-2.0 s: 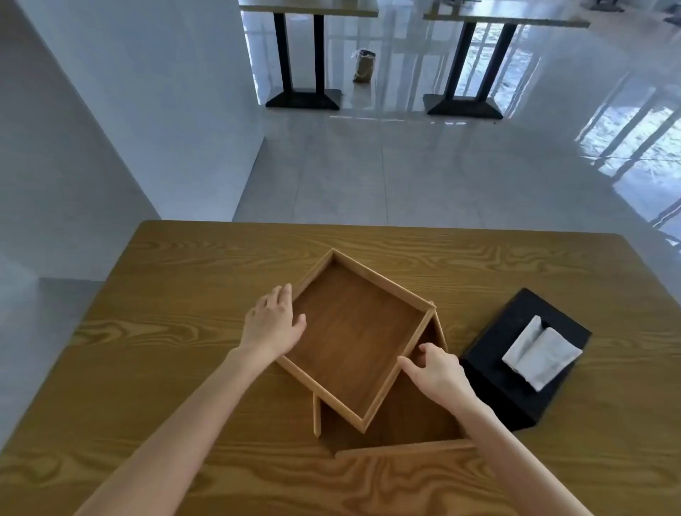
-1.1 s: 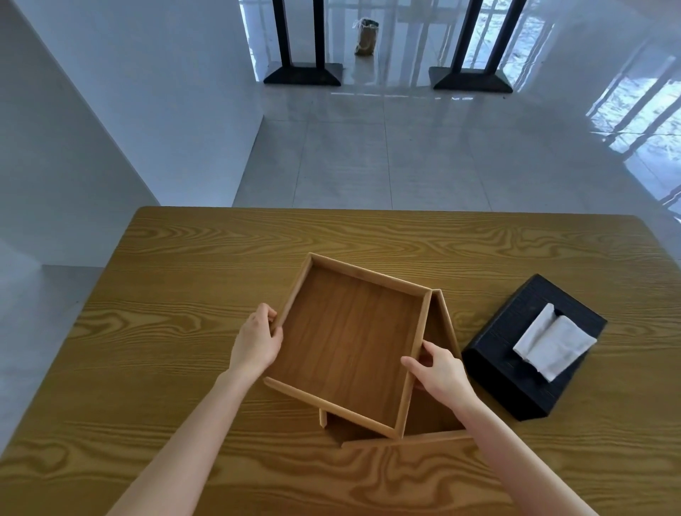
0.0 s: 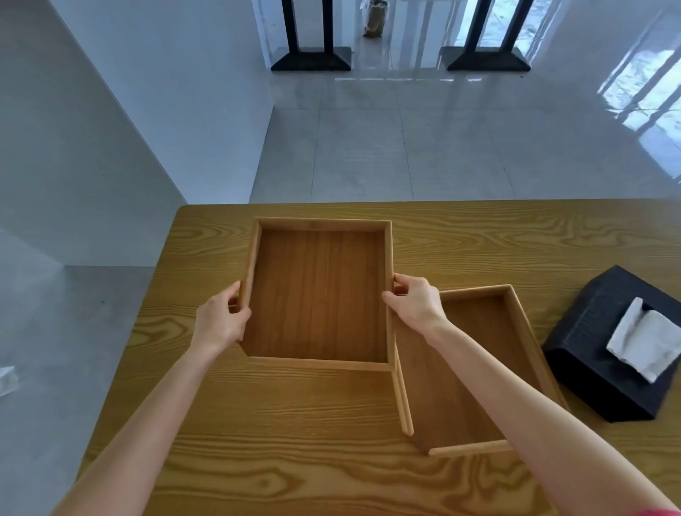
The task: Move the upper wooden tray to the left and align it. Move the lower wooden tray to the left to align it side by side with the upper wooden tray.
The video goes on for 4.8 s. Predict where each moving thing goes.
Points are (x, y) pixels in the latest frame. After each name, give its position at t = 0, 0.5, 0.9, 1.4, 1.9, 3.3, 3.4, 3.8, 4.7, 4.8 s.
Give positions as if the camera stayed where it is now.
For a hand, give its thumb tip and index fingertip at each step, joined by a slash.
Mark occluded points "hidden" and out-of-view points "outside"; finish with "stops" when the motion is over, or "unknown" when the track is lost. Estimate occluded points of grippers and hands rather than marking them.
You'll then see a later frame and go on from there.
square wooden tray: (470, 368) (470, 368) (470, 368) (470, 368) (470, 368) (470, 368) (476, 376) (478, 368) (464, 310) (464, 305)
left hand: (249, 301)/(236, 276) (246, 296)/(236, 276) (248, 298)/(239, 280) (252, 300)/(244, 279) (262, 308)/(253, 287) (426, 388)/(402, 374) (431, 399)/(402, 374) (423, 389)/(404, 363) (401, 317)/(387, 300) (400, 316)/(386, 296)
right hand: (386, 290)/(392, 270) (372, 286)/(373, 287) (372, 289)/(369, 281) (374, 289)/(375, 268) (385, 299)/(388, 270) (548, 391)/(552, 361) (559, 403)/(566, 368) (583, 404)/(571, 372) (548, 337)/(538, 318) (544, 336)/(536, 310)

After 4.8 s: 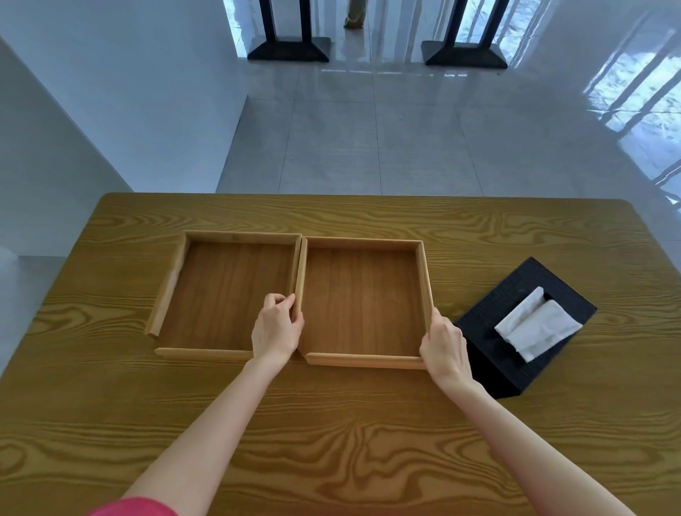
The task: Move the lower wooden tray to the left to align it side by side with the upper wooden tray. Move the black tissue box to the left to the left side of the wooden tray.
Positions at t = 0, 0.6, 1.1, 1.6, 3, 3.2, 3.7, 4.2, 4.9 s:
square wooden tray: (228, 295) (228, 295) (229, 294) (241, 255) (253, 235) stops
square wooden tray: (364, 301) (362, 297) (362, 298) (367, 255) (372, 237) stops
left hand: (299, 311)/(291, 291) (296, 328)/(288, 297) (249, 353)/(263, 327) (265, 304)/(277, 286) (272, 283)/(287, 272) (272, 284)/(287, 273) (294, 284)/(298, 256) (357, 296)/(353, 262) (451, 328)/(431, 303)
right hand: (435, 332)/(435, 307) (370, 345)/(377, 304) (366, 356)/(354, 332) (374, 306)/(360, 288) (376, 283)/(364, 268) (376, 283)/(364, 269) (369, 290)/(366, 259) (413, 297)/(420, 255) (517, 306)/(530, 274)

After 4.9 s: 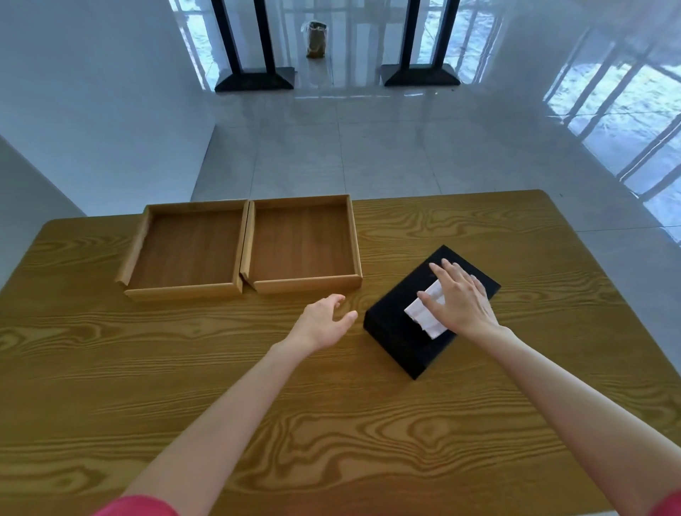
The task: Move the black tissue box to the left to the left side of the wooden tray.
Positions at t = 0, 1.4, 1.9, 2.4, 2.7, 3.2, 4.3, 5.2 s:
black tissue box: (430, 311) (382, 338) (278, 346) (154, 346) (82, 332) (13, 288) (55, 230) (54, 226)
left hand: (359, 312)/(347, 293) (321, 331)/(316, 326) (208, 333)/(212, 330) (74, 330)/(84, 325) (1, 312)/(18, 308) outside (12, 215)/(20, 216) (10, 211)/(24, 211)
right hand: (422, 288)/(435, 258) (422, 304)/(430, 303) (327, 313)/(341, 311) (207, 313)/(224, 309) (143, 301)/(160, 298) (73, 260)/(89, 261) (95, 219)/(109, 212) (92, 215)/(109, 207)

